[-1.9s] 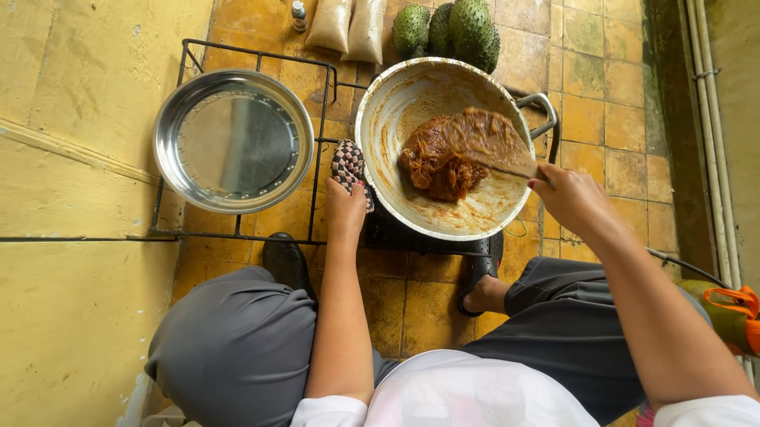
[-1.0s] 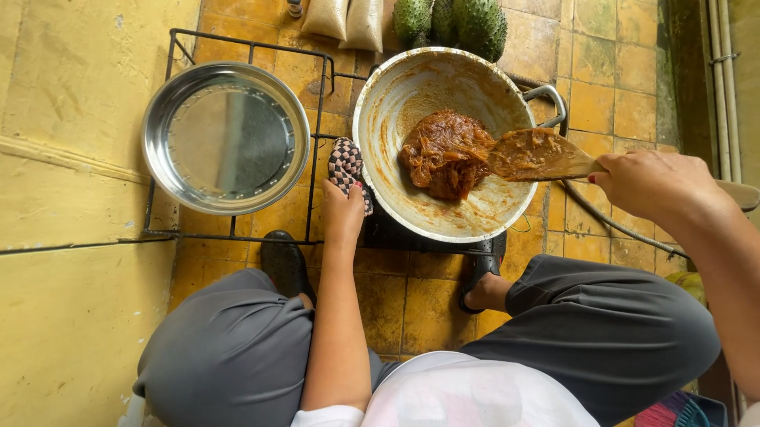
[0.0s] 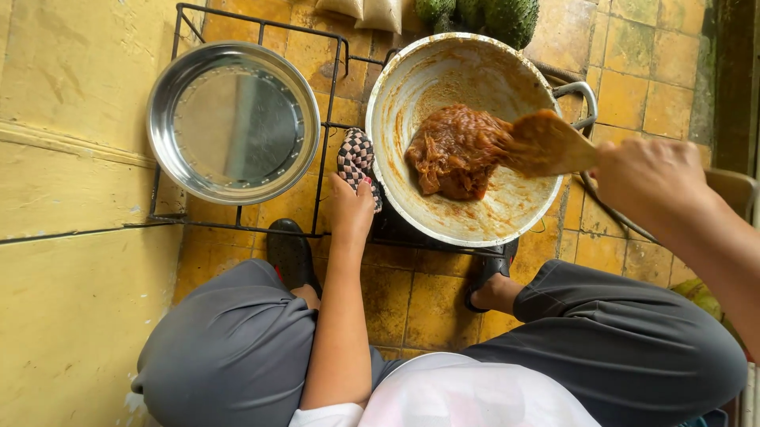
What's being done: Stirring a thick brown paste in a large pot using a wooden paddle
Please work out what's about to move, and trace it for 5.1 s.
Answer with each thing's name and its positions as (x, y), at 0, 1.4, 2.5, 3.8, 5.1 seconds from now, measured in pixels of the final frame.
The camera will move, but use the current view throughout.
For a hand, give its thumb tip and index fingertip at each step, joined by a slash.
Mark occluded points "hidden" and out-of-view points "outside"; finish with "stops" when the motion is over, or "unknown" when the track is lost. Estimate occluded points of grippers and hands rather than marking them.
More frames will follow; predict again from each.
wooden paddle: (584, 154) (460, 144) (583, 137) (508, 151) (533, 147)
large metal pot: (464, 140) (470, 135) (468, 138) (472, 136) (479, 138)
checkered pot holder: (356, 158) (357, 152) (362, 149) (378, 137) (415, 109)
left hand: (360, 181)/(343, 175) (366, 176)/(348, 170) (366, 172)/(349, 165) (386, 164)/(374, 161) (447, 131)/(426, 134)
right hand: (613, 158)/(620, 181) (462, 149)/(451, 165) (616, 199)/(609, 194) (555, 175)/(522, 142) (436, 285)/(435, 277)

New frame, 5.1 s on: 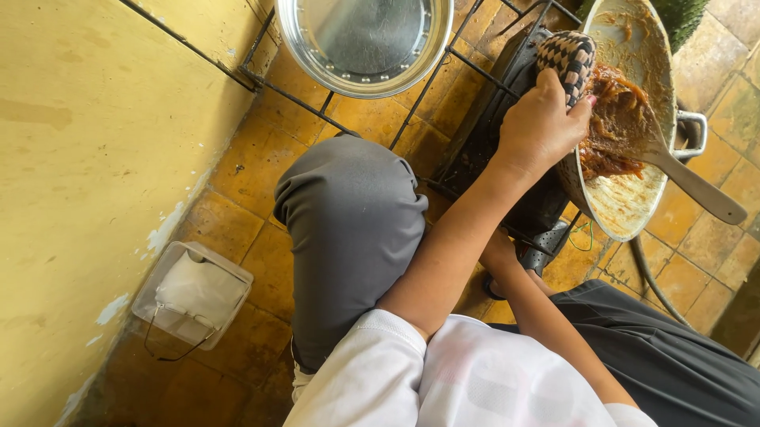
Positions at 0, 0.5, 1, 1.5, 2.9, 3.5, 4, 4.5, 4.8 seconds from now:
wooden paddle: (660, 158) (660, 158) (660, 158) (660, 158) (654, 172) (633, 179) (606, 144) (640, 159) (639, 153)
large metal pot: (620, 119) (621, 110) (620, 109) (616, 106) (581, 126) (580, 122) (580, 123) (577, 123) (585, 120)
checkered pot holder: (566, 62) (570, 60) (575, 59) (570, 57) (471, 88) stops
left hand: (590, 98)/(559, 95) (595, 102)/(570, 99) (597, 99)/(568, 94) (593, 97)/(563, 90) (470, 109)/(442, 92) (467, 111)/(442, 97) (467, 114)/(444, 98) (464, 114)/(432, 92) (464, 111)/(439, 93)
right hand: (467, 257)/(467, 250) (476, 268)/(472, 264) (486, 286)/(481, 284) (440, 274)/(436, 276) (721, 211)/(698, 189) (687, 220)/(670, 190) (617, 198)/(622, 182) (687, 200)/(666, 186) (681, 193)/(663, 165)

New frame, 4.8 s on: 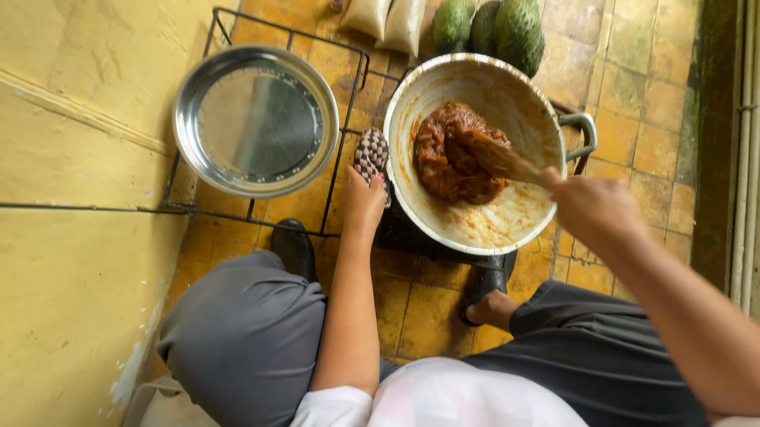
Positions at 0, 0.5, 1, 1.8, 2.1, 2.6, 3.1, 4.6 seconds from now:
wooden paddle: (522, 170) (507, 193) (569, 199) (521, 164) (501, 200) (539, 196) (602, 157) (523, 188)
right hand: (564, 195)/(544, 174) (544, 212)/(536, 205) (586, 223)/(599, 220) (598, 169)/(550, 153) (540, 223)/(527, 192) (572, 204)/(571, 198) (637, 168)/(638, 172) (531, 193)/(513, 198)

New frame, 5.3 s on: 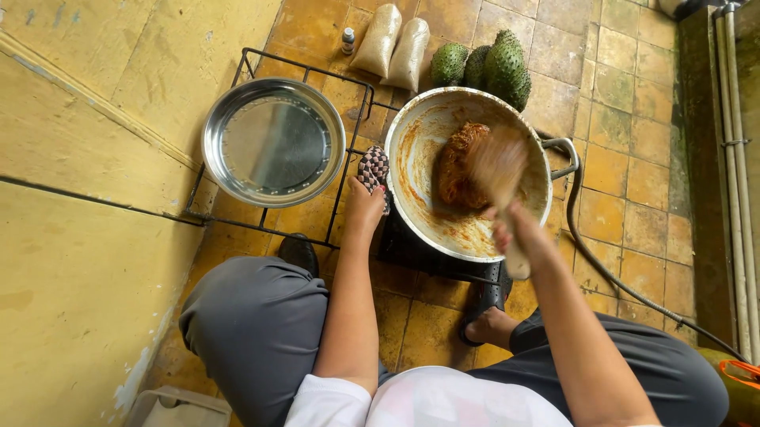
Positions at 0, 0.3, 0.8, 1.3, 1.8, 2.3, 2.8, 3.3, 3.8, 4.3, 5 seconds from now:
wooden paddle: (503, 196) (521, 213) (491, 229) (445, 169) (495, 213) (484, 223) (486, 229) (512, 238) (577, 200) (568, 211) (554, 180)
right hand: (517, 201)/(492, 219) (549, 241)/(546, 248) (520, 247)/(529, 247) (446, 191)/(453, 203) (504, 217)/(488, 241) (491, 225)/(479, 249) (495, 239)/(485, 264) (535, 255)/(532, 273) (606, 212)/(615, 237) (594, 219)/(600, 239) (576, 195)/(584, 209)

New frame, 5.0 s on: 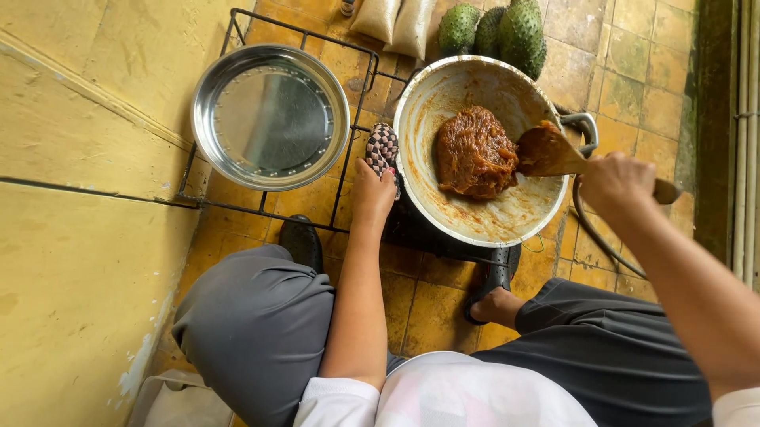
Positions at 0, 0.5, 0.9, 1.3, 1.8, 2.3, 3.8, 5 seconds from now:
wooden paddle: (575, 161) (574, 149) (557, 146) (562, 128) (553, 112) (512, 105) (588, 164) (582, 203)
right hand: (597, 178)/(605, 194) (596, 163)/(600, 171) (577, 159)/(578, 152) (579, 147)/(589, 137) (565, 130)/(575, 120) (534, 117)/(532, 107) (616, 174)/(621, 192) (611, 203)/(624, 207)

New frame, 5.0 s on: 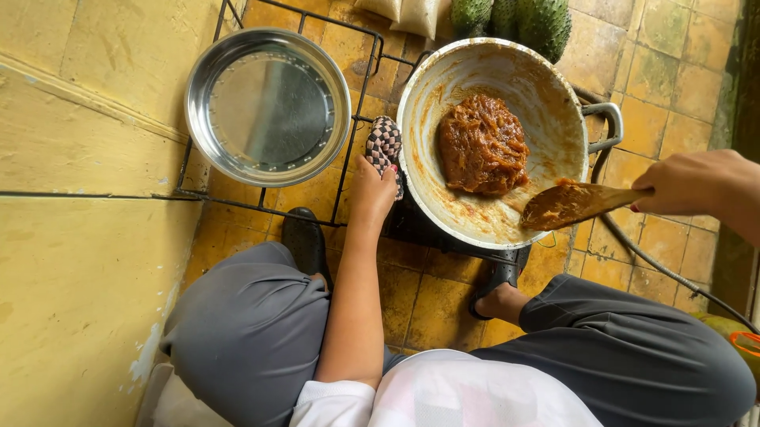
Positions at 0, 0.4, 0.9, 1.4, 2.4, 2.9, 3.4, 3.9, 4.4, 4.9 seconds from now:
wooden paddle: (600, 200) (560, 208) (572, 218) (495, 195) (556, 199) (542, 200) (598, 169) (473, 180) (529, 193) (559, 217)
right hand: (632, 202)/(646, 206) (595, 218)/(602, 218) (617, 223)/(614, 222) (528, 215)/(524, 213) (589, 208)/(589, 210) (576, 208)/(577, 210) (634, 177)/(632, 173) (486, 199)/(484, 203) (535, 205)/(509, 207) (567, 233)/(535, 240)

